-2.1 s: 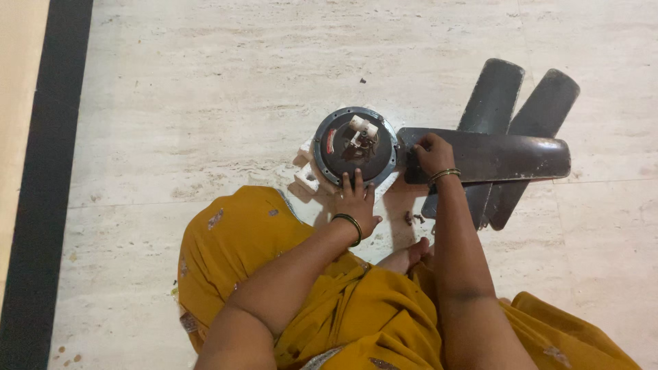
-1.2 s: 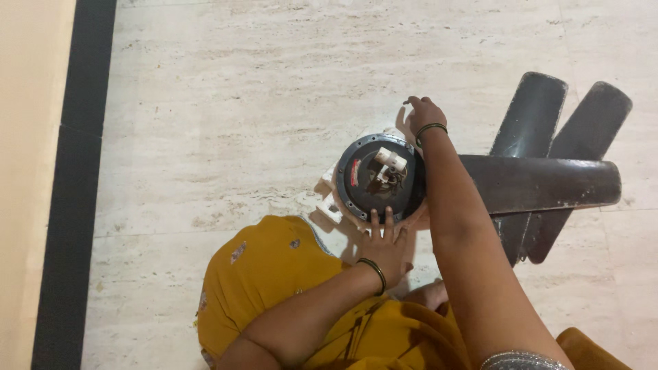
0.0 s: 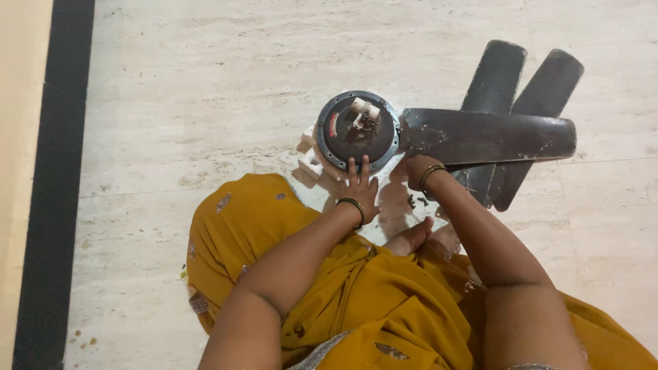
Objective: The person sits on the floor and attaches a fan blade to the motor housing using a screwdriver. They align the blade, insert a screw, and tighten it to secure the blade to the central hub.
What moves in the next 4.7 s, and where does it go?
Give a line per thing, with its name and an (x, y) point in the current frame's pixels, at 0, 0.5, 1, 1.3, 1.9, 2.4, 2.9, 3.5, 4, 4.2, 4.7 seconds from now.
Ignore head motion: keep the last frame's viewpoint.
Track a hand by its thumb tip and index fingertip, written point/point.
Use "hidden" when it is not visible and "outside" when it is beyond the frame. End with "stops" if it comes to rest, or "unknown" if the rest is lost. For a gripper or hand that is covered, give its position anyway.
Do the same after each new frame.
white foam packing block: (317, 161) (317, 161) (317, 161) (317, 161) (317, 161) (317, 161) (317, 161) (317, 161) (378, 184) stops
dark fan blade: (488, 137) (488, 137) (499, 141) (509, 136) (502, 119) (503, 118) (501, 111) (508, 107) (522, 118) stops
dark fan blade: (538, 106) (538, 106) (538, 106) (538, 106) (538, 106) (538, 106) (538, 106) (538, 106) (538, 106) (538, 106) (555, 121)
green-handled screwdriver: hidden hidden (438, 190) (456, 183) (490, 197) hidden hidden hidden hidden hidden hidden
small dark screw: (398, 110) (404, 157) (411, 210) (411, 210) (411, 210) (411, 210) (411, 210) (411, 210) hidden hidden hidden
left hand: (379, 210)/(375, 178) (379, 209)/(376, 180) (377, 208)/(376, 178) (376, 207)/(377, 177) (376, 207)/(378, 177) (377, 206)/(379, 177) (377, 205)/(378, 176) (382, 195)/(382, 166) (355, 166)/(332, 150) (346, 161)/(321, 151) (340, 151)/(325, 143)
right hand: (415, 180)/(402, 170) (414, 198)/(413, 188) (452, 151)/(448, 159) (473, 148)/(478, 150) (497, 158)/(495, 157) (503, 160)/(505, 160) (504, 156)/(510, 151) (483, 135)/(484, 135) (467, 140)/(471, 141) (516, 156)/(520, 159) (513, 191)/(536, 204)

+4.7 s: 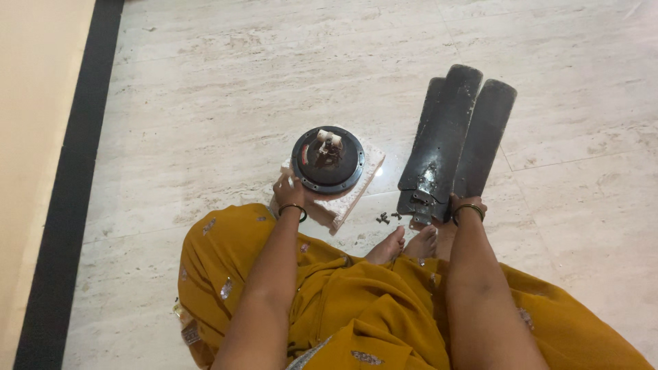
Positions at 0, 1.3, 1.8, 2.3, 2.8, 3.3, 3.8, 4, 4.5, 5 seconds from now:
dark fan blade: (482, 140) (459, 155) (460, 156) (457, 155) (454, 159) (457, 164) (457, 158) stops
left hand: (298, 175)/(286, 171) (308, 184)/(295, 174) (318, 186)/(300, 168) (322, 201)/(299, 174) (324, 198)/(300, 169) (315, 196)/(297, 172) (318, 196)/(302, 175) (320, 198)/(302, 177) (301, 192)/(284, 195) (302, 186)/(301, 185)
right hand: (449, 193)/(472, 204) (446, 190)/(457, 192) (450, 190)/(458, 190) (453, 188)/(458, 189) (449, 192)/(452, 191) (452, 189)/(455, 188) (450, 187)/(451, 186) (444, 181)/(446, 180) (439, 177)/(441, 175) (437, 182)/(438, 179)

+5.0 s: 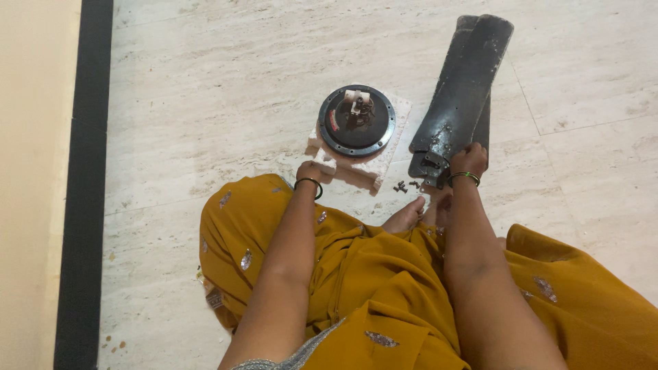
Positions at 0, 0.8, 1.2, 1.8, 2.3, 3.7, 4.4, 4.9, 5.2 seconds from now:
left hand: (316, 160)/(316, 159) (331, 156)/(326, 148) (332, 158)/(322, 150) (336, 164)/(325, 156) stops
right hand: (465, 150)/(466, 147) (379, 170)/(397, 166) (377, 176)/(393, 166) (381, 175)/(397, 164) (386, 175)/(400, 159) (450, 158)/(471, 161) (445, 161)/(478, 157) (449, 163)/(478, 161) (453, 164)/(470, 164)

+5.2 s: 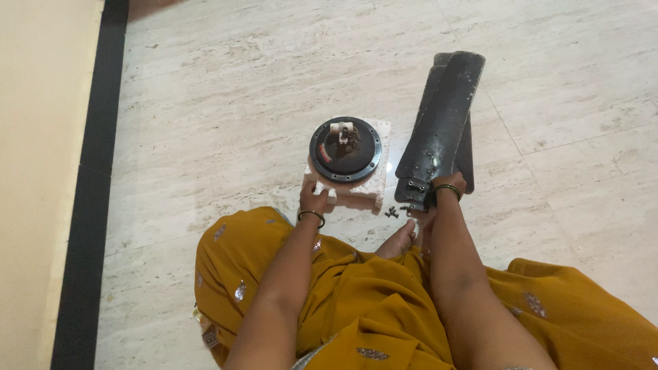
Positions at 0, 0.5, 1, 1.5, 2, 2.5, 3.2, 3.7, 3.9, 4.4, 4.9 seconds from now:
dark fan blade: (442, 119) (443, 119) (439, 115) (432, 112) (439, 111) (463, 121) (458, 126) (453, 128) (445, 125) stops
green-handled screwdriver: hidden hidden (444, 195) (431, 190) (427, 189) (433, 192) (434, 193) (435, 194) (398, 186) (347, 185) (292, 173)
left hand: (327, 188)/(317, 182) (329, 188)/(317, 181) (329, 189)/(317, 183) (328, 189)/(318, 184) (331, 191)/(315, 181) (337, 195)/(313, 180) (337, 196)/(313, 182) (333, 187)/(313, 174) (352, 188)/(339, 173) (352, 191)/(351, 190) (300, 175)/(293, 176)
right hand: (432, 180)/(448, 180) (436, 177)/(441, 183) (436, 165)/(442, 162) (429, 157)/(431, 151) (426, 158)/(428, 151) (431, 163)/(436, 156) (427, 174)/(431, 182) (425, 166)/(427, 162) (401, 162)/(399, 152) (350, 168)/(347, 162) (357, 197)/(381, 161)

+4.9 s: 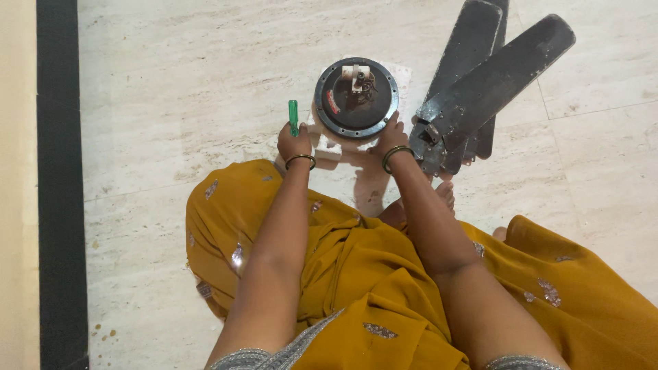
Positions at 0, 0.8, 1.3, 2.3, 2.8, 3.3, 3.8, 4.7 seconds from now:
round black fan motor housing: (357, 98) (350, 94) (344, 89) (334, 93) (332, 100) (333, 104) (330, 102) (331, 98)
white foam packing block: (352, 143) (349, 142) (347, 138) (340, 142) (332, 148) stops
green-handled screwdriver: (294, 119) (299, 114) (297, 118) (286, 121) (277, 107) (279, 94) stops
left hand: (304, 123)/(295, 123) (307, 119)/(301, 117) (307, 120)/(304, 130) (301, 127)/(297, 134) (289, 116)/(287, 115) (288, 106)/(288, 106) (282, 102)/(279, 109) (282, 104)/(278, 105)
right hand: (367, 153)/(400, 112) (373, 147)/(389, 120) (377, 141)/(388, 105) (369, 145)/(380, 107) (350, 163)/(370, 133) (334, 176)/(357, 147) (334, 170)/(351, 150) (330, 168)/(349, 145)

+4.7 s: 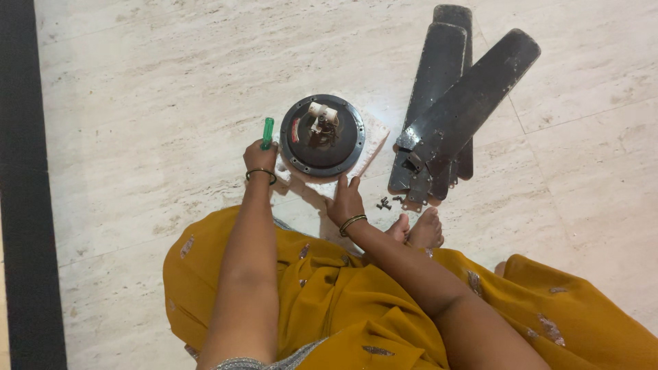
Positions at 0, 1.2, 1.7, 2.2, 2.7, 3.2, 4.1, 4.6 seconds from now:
round black fan motor housing: (322, 135) (324, 140) (346, 154) (339, 144) stops
white foam packing block: (324, 182) (331, 180) (344, 190) (347, 178) stops
green-handled screwdriver: (267, 134) (270, 130) (314, 161) (324, 170) (325, 176) (325, 181) stops
left hand: (275, 143)/(271, 144) (277, 134)/(273, 134) (326, 170)/(324, 169) (336, 181)/(328, 183) (339, 186)/(326, 190) (335, 192)/(324, 192) stops
right hand: (327, 199)/(343, 176) (323, 208)/(337, 180) (354, 185)/(362, 173) (447, 146)/(446, 156) (446, 156)/(456, 161) (435, 148)/(467, 140) (445, 140)/(466, 143) (448, 127)/(453, 131)

